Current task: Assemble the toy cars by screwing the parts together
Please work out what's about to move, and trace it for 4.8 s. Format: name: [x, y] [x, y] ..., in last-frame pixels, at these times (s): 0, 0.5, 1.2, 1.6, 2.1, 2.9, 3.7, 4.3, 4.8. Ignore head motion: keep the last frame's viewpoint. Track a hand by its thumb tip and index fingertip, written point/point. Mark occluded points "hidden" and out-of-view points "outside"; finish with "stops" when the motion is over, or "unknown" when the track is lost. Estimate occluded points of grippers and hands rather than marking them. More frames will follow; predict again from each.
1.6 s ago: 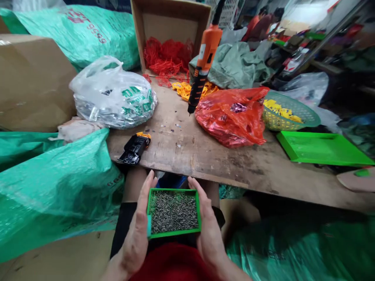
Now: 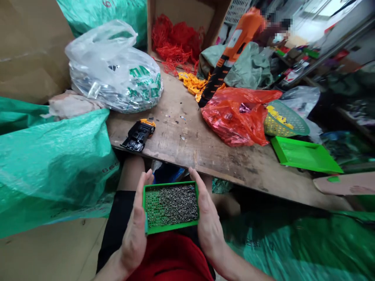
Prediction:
small green screw tray: [171, 207] [177, 215] [172, 215] [173, 213] [174, 215] [161, 210] [170, 209] [173, 206] [180, 212]
left hand: [144, 208]/[150, 180] [143, 211]/[150, 182] [140, 210]/[147, 180] [140, 211]/[148, 183] [135, 208]/[148, 180] [132, 206]/[147, 178] [135, 202]/[146, 178] [138, 200]/[149, 177] [144, 206]/[152, 180]
right hand: [211, 197]/[201, 176] [207, 200]/[199, 181] [196, 201]/[191, 182] [202, 200]/[195, 182] [198, 201]/[193, 183] [195, 198]/[190, 181] [196, 196]/[190, 178] [199, 192]/[191, 177] [204, 198]/[196, 179]

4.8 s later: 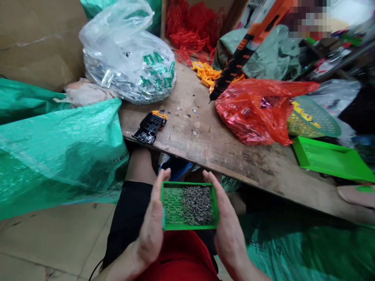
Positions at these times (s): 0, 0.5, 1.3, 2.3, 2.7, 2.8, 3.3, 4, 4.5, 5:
small green screw tray: [189, 205] [177, 204] [172, 206] [182, 207] [176, 197] [184, 195] [194, 180] [210, 141] [211, 136] [210, 137]
left hand: [153, 196]/[160, 172] [147, 203]/[155, 174] [145, 208]/[155, 176] [147, 196]/[155, 172] [150, 190]/[158, 166] [153, 184]/[160, 161] [162, 167]/[170, 147] [194, 125]/[195, 118] [163, 132]/[164, 117] [157, 131]/[151, 113]
right hand: [215, 194]/[206, 174] [219, 200]/[211, 176] [207, 201]/[203, 179] [204, 196]/[200, 178] [209, 192]/[203, 172] [203, 189]/[203, 166] [196, 196]/[213, 154] [214, 156]/[216, 129] [213, 146]/[218, 125] [216, 147]/[223, 123]

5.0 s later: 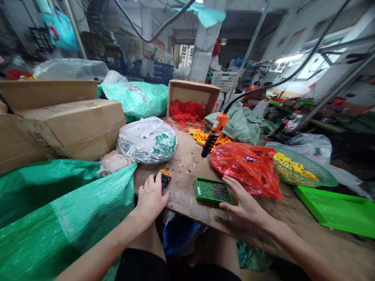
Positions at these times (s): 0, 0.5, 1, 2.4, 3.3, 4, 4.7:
black toy car body: [163, 181] [160, 178] [154, 179] [170, 232] [204, 272] [212, 280] outside
orange toy car hood: [166, 173] [167, 172] [166, 175] [215, 270] [227, 260] [228, 260] [229, 272]
left hand: [165, 188]/[161, 172] [161, 185]/[159, 182] [157, 185]/[157, 181] [171, 224]/[178, 223] outside/[204, 259] outside/[208, 263] outside/[212, 275]
right hand: [220, 203]/[221, 179] [185, 190]/[184, 178] [167, 174]/[168, 167] [212, 276]/[207, 245] outside/[222, 240] outside/[222, 248] outside/[219, 245]

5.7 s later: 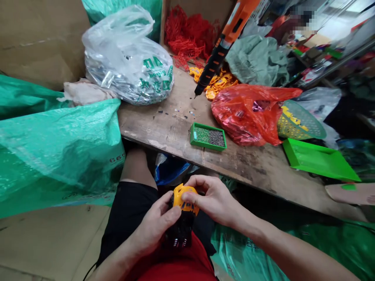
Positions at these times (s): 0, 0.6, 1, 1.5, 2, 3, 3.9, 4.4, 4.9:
black toy car body: [182, 228] [179, 237] [180, 242] [176, 233] [175, 233] [171, 225] [171, 217] [178, 208] [183, 199]
orange toy car hood: [186, 199] [182, 207] [184, 209] [175, 202] [172, 205] [165, 194] [169, 195] [175, 186] [180, 177]
orange and black electric screwdriver: [224, 45] [224, 45] [224, 45] [224, 45] [224, 45] [224, 45] [224, 45] [231, 42] [257, 68]
left hand: [179, 205]/[187, 193] [183, 212]/[183, 201] [186, 216]/[184, 202] [176, 206]/[178, 200] [172, 207]/[175, 199] [168, 191]/[172, 189] [173, 189]/[175, 187] unknown
right hand: [177, 197]/[185, 195] [179, 213]/[180, 203] [174, 214]/[182, 206] [175, 213]/[169, 199] [173, 215]/[167, 206] [167, 205]/[162, 187] [213, 108]/[216, 98] [212, 43]/[220, 44] [230, 75]/[232, 72]

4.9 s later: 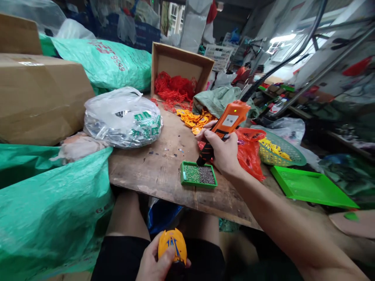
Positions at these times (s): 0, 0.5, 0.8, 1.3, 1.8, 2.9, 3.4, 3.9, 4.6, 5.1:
black toy car body: [177, 265] [182, 251] [182, 247] [182, 247] [181, 247] [185, 268] [185, 272] [185, 275] [188, 280] outside
orange toy car hood: [172, 232] [177, 221] [177, 218] [177, 217] [177, 217] [182, 227] [181, 229] [182, 231] [183, 234] [186, 235]
orange and black electric screwdriver: [221, 133] [219, 145] [216, 146] [214, 146] [213, 147] [212, 195] [198, 208] [197, 211] [198, 210] [198, 221]
right hand: [204, 132]/[206, 129] [201, 142]/[203, 144] [200, 141]/[201, 147] [198, 142]/[200, 149] [197, 144]/[200, 149] [203, 190]/[209, 189] [190, 197]/[199, 200] [189, 201]/[197, 203] [188, 198]/[198, 203] [190, 198]/[203, 204]

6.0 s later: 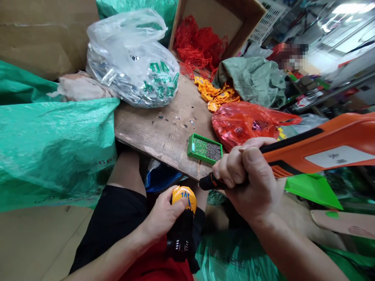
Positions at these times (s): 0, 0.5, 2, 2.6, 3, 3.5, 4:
black toy car body: [180, 235] [179, 230] [182, 244] [196, 223] [196, 224] [180, 199] [182, 219]
orange toy car hood: [184, 199] [182, 197] [184, 206] [207, 247] [206, 246] [183, 208] [178, 193]
orange and black electric screwdriver: [281, 158] [289, 152] [315, 149] [304, 154] [300, 152] [294, 122] [251, 117]
left hand: [192, 196]/[188, 198] [188, 194]/[184, 196] [190, 206]/[187, 201] [186, 239]/[200, 235] [183, 237]/[196, 234] [182, 210]/[187, 211] [184, 190]/[177, 187]
right hand: [242, 143]/[247, 160] [251, 140]/[253, 155] [290, 134]/[280, 140] [283, 132]/[280, 141] [281, 132]/[281, 145] [262, 108]/[261, 123] [232, 108]/[232, 114]

